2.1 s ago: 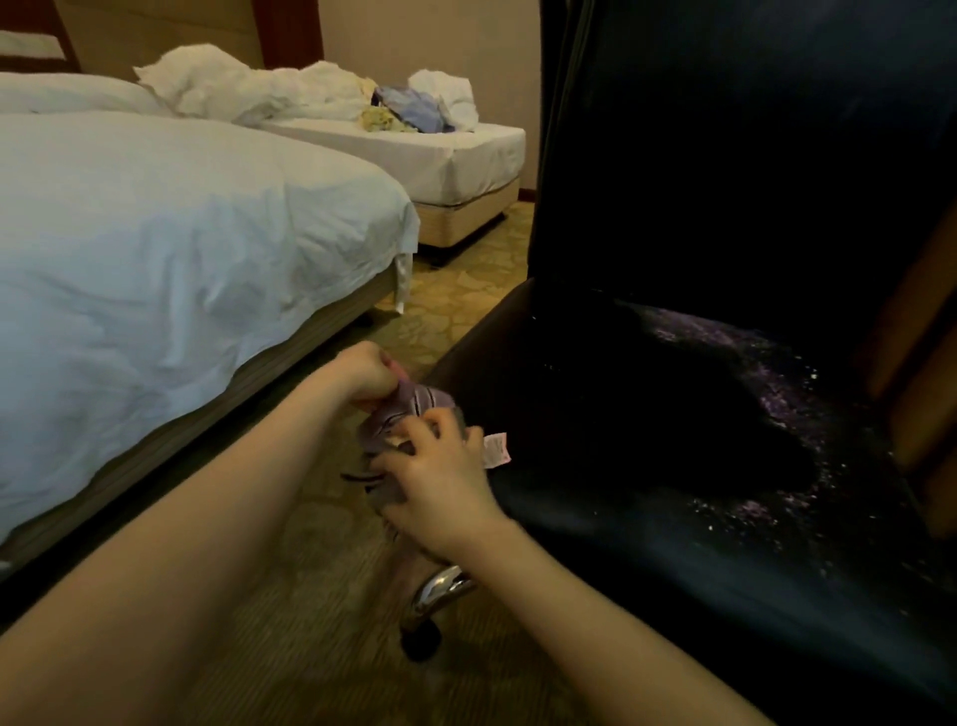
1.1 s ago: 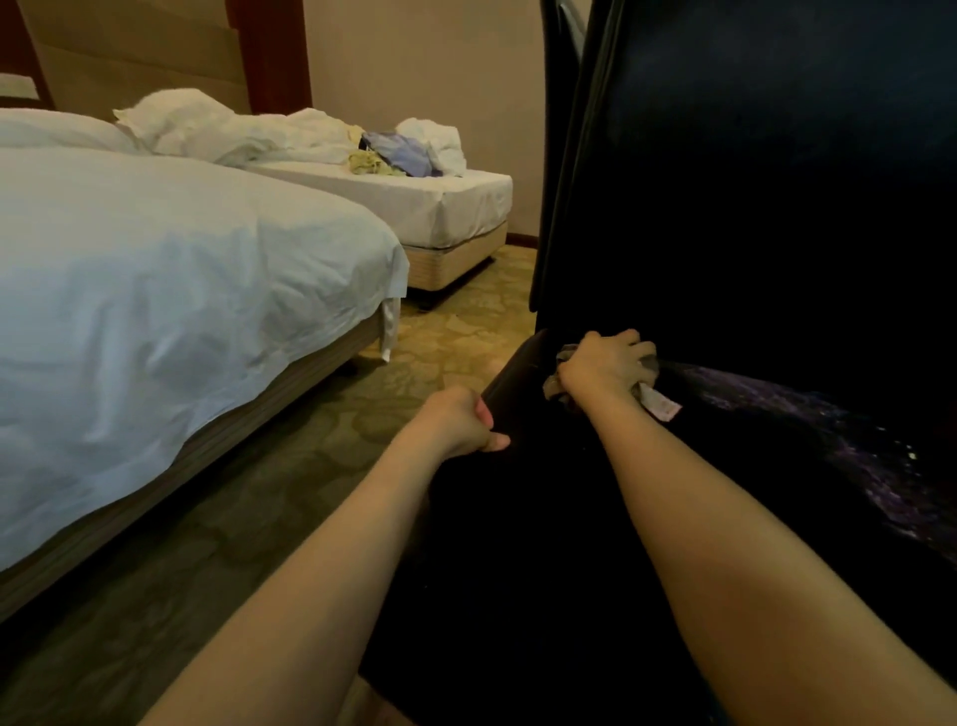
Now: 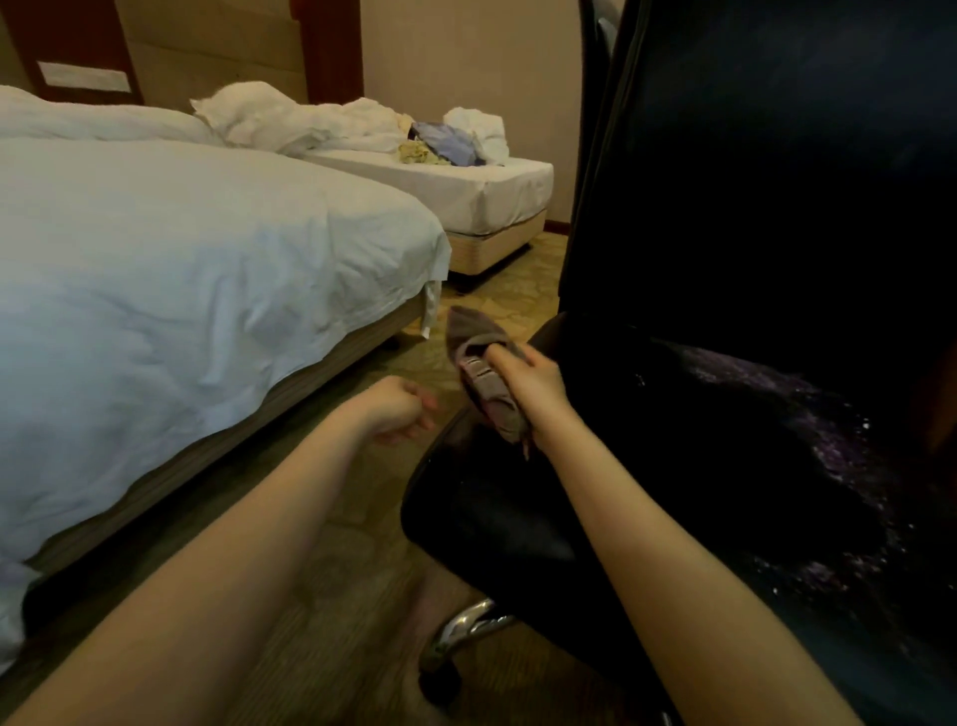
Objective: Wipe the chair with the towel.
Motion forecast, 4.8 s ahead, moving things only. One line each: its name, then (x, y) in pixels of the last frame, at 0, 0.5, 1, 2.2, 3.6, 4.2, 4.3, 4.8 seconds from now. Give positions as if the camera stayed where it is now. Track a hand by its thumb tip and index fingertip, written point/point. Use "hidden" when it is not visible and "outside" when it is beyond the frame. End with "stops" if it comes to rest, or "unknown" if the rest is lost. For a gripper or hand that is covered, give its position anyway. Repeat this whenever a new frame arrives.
purple-grey striped towel: (486, 374) (459, 432) (519, 383) (712, 381) (712, 446) (827, 529) (680, 476) (786, 568)
left hand: (419, 409)/(440, 412) (398, 389)/(412, 397) (400, 386)/(412, 375) (580, 433)/(575, 416) (644, 455)/(628, 430) (596, 427)/(619, 421) (582, 431)/(602, 432) (552, 479)/(579, 489)
right hand: (481, 354)/(485, 350) (431, 454)/(444, 404) (496, 382)/(521, 341) (698, 379)/(719, 360) (713, 428)/(729, 399) (834, 511)/(863, 471) (684, 462)/(708, 424) (779, 553)/(817, 508)

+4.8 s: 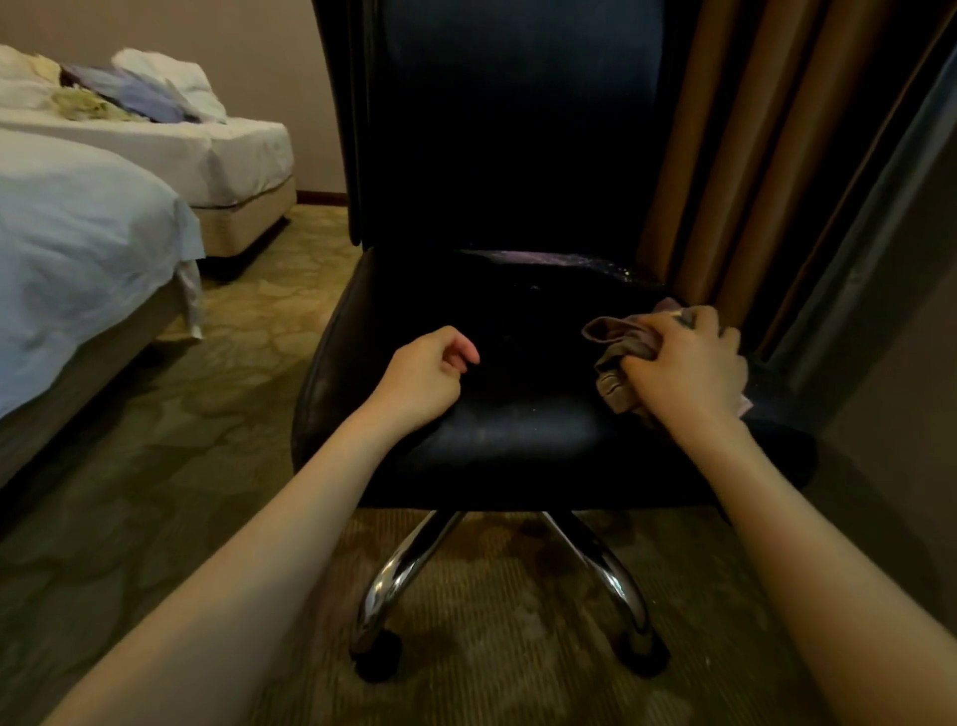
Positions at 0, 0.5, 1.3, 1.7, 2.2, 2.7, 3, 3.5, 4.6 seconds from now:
purple-grey striped towel: (636, 359) (776, 374) (545, 325) (784, 349) (743, 355) (594, 318) (730, 327) (528, 312) (525, 275)
black leather swivel chair: (516, 302) (516, 302) (516, 302) (512, 305) (519, 305) (526, 307) (552, 314) (583, 308) (587, 315)
left hand: (445, 370)/(476, 364) (490, 371)/(494, 331) (458, 361)/(462, 324) (433, 354)/(428, 317) (582, 357)/(591, 322) (555, 359)/(553, 334) (512, 355)/(514, 331) (450, 344)/(463, 323) (495, 304)/(483, 289)
right hand: (630, 348)/(640, 309) (759, 381)/(781, 347) (543, 313)/(550, 286) (774, 337)/(797, 316) (743, 346)/(749, 319) (597, 309)/(604, 284) (725, 311)/(745, 291) (525, 301)/(526, 273) (521, 268)/(522, 246)

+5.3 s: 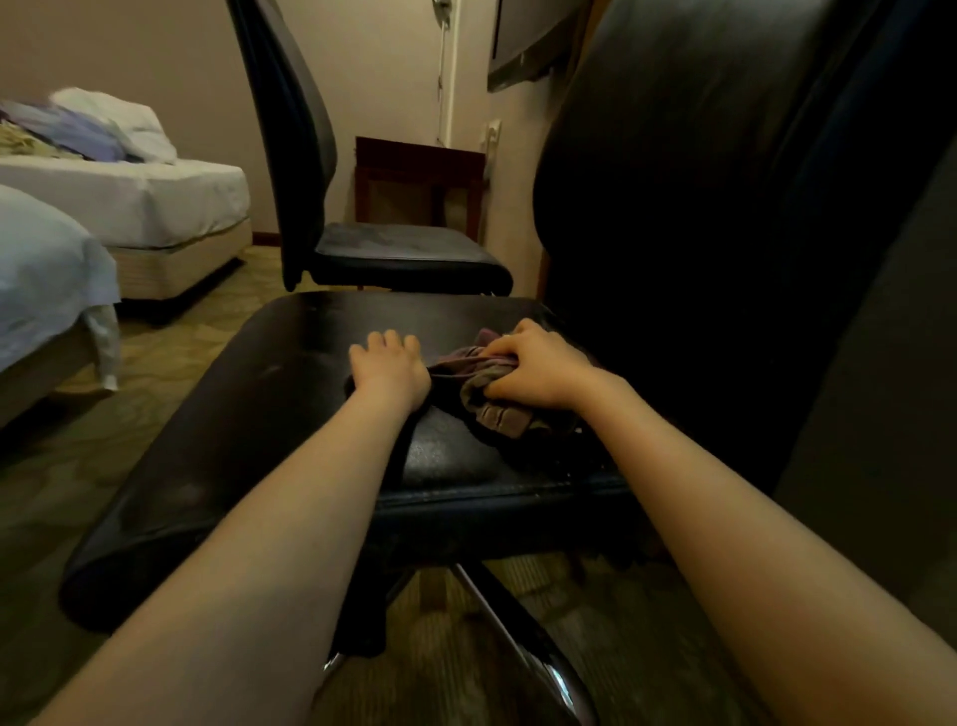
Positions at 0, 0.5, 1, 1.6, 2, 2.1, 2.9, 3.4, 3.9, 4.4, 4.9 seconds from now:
purple-grey striped towel: (501, 386) (636, 468) (555, 322) (547, 335) (592, 367) (582, 338) (588, 375) (618, 411) (694, 461) (583, 337) (547, 365)
left hand: (408, 356)/(403, 338) (408, 366)/(395, 348) (512, 378)/(501, 349) (506, 378)/(493, 350) (504, 382)/(493, 353) (504, 383)/(494, 352) (503, 382)/(490, 354) (509, 374)/(505, 356) (511, 399)/(513, 367) (493, 397)/(473, 368) (489, 401)/(469, 382)
right hand: (476, 390)/(470, 358) (607, 459)/(574, 430) (548, 310)/(554, 285) (534, 333)/(542, 310) (572, 364)/(582, 355) (554, 327)/(565, 322) (569, 355)/(596, 334) (589, 385)/(616, 372) (658, 453)/(676, 448) (573, 328)/(593, 293) (544, 371)/(529, 351)

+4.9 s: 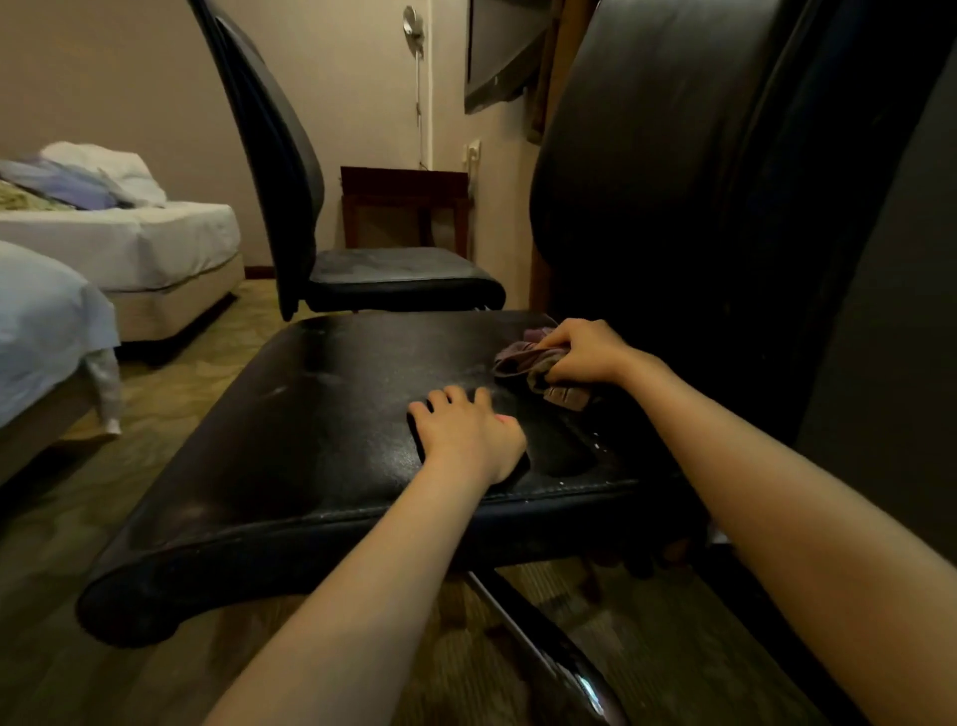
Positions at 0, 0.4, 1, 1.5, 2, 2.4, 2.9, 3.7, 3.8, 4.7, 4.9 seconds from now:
purple-grey striped towel: (546, 370) (590, 428) (583, 447) (623, 434) (570, 591) (710, 495) (720, 404) (651, 417) (657, 423) (761, 402) (747, 474)
black leather swivel chair: (531, 386) (531, 386) (531, 386) (531, 386) (531, 386) (531, 386) (531, 386) (531, 386) (531, 386) (565, 378) (561, 379)
left hand: (493, 409)/(472, 392) (493, 406)/(472, 396) (486, 410)/(476, 398) (505, 439)/(517, 409) (473, 463)/(502, 425) (481, 471)/(494, 457) (668, 416)/(657, 414) (674, 364)/(653, 366) (684, 375)/(667, 380) (800, 264)/(795, 255) (798, 341)/(788, 321)
right hand: (543, 376)/(527, 357) (587, 437)/(558, 416) (567, 448)/(541, 418) (609, 480)/(610, 421) (581, 664)/(561, 601) (668, 512)/(710, 458) (681, 444)/(719, 379) (791, 378)/(812, 340) (788, 379)/(813, 340) (856, 427)/(808, 360) (845, 436)/(802, 369)

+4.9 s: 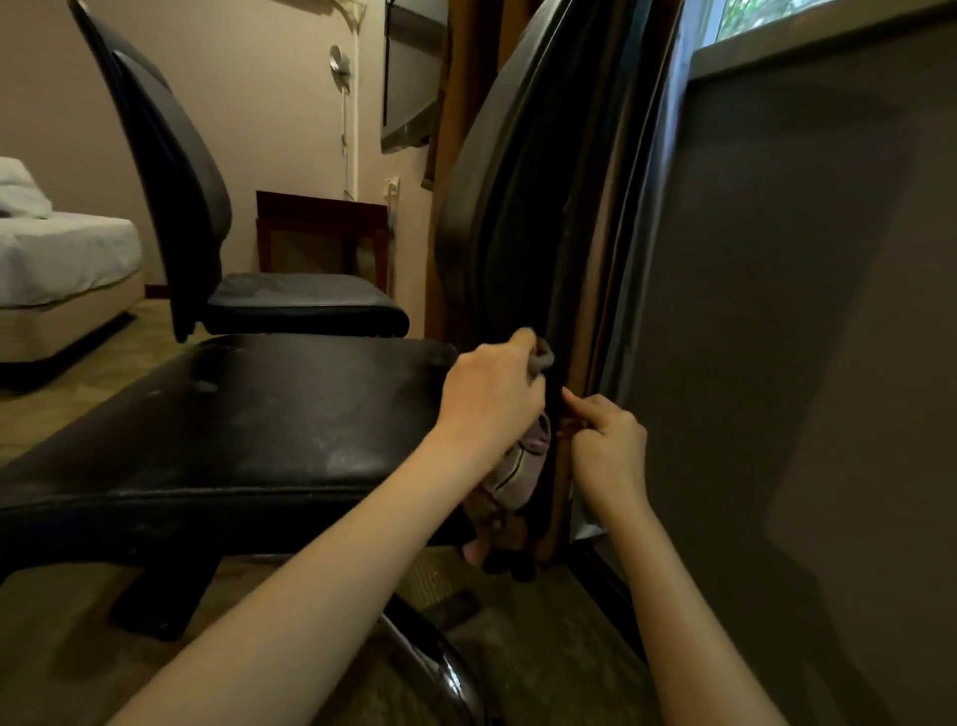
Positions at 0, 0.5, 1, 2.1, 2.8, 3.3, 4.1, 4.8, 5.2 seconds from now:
purple-grey striped towel: (508, 457) (369, 494) (179, 557) outside outside outside outside outside outside
black leather swivel chair: (434, 397) (428, 397) (391, 406) (357, 375) (357, 375) (357, 375) (398, 364) (316, 349) (273, 326)
left hand: (538, 361)/(536, 347) (416, 401)/(412, 395) (206, 469)/(195, 466) outside outside outside outside outside outside
right hand: (585, 430)/(564, 383) (522, 434)/(496, 417) (374, 448)/(348, 463) outside outside outside outside outside outside

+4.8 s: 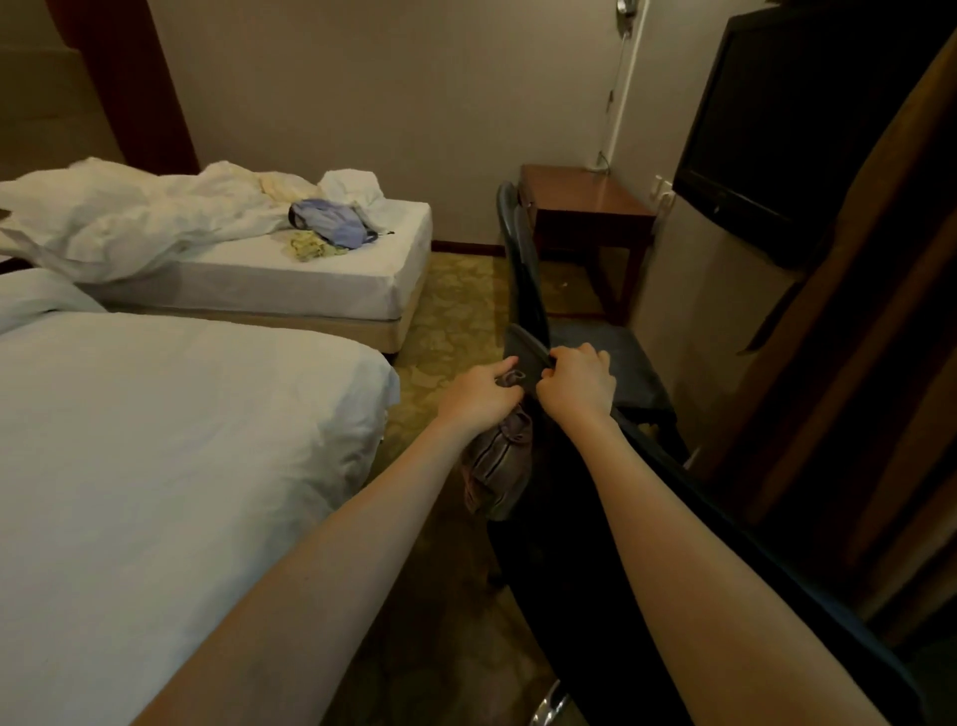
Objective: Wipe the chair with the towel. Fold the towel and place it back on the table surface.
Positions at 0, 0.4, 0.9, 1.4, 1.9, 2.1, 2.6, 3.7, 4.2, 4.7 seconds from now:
purple-grey striped towel: (498, 457) (472, 393) (447, 358) (411, 306) (395, 276) (405, 245) (422, 212) (448, 160) (450, 158) (447, 136)
black leather swivel chair: (658, 576) (628, 541) (613, 510) (613, 466) (613, 466) (613, 466) hidden hidden hidden hidden
left hand: (519, 386)/(520, 354) (499, 338)/(505, 306) (464, 308)/(471, 285) (416, 259)/(431, 252) (391, 239)/(400, 230) (403, 205)/(409, 202) (414, 182)/(417, 186) (439, 129)/(442, 135) (450, 128)/(452, 135) (445, 110)/(447, 112)
right hand: (547, 370)/(554, 354) (527, 334)/(538, 328) (536, 315)/(542, 316) (453, 313)/(475, 287) (408, 266)/(413, 261) (424, 219)/(424, 225) (431, 186)/(433, 188) (462, 164)/(459, 154) (455, 150)/(457, 144) (450, 130)/(452, 133)

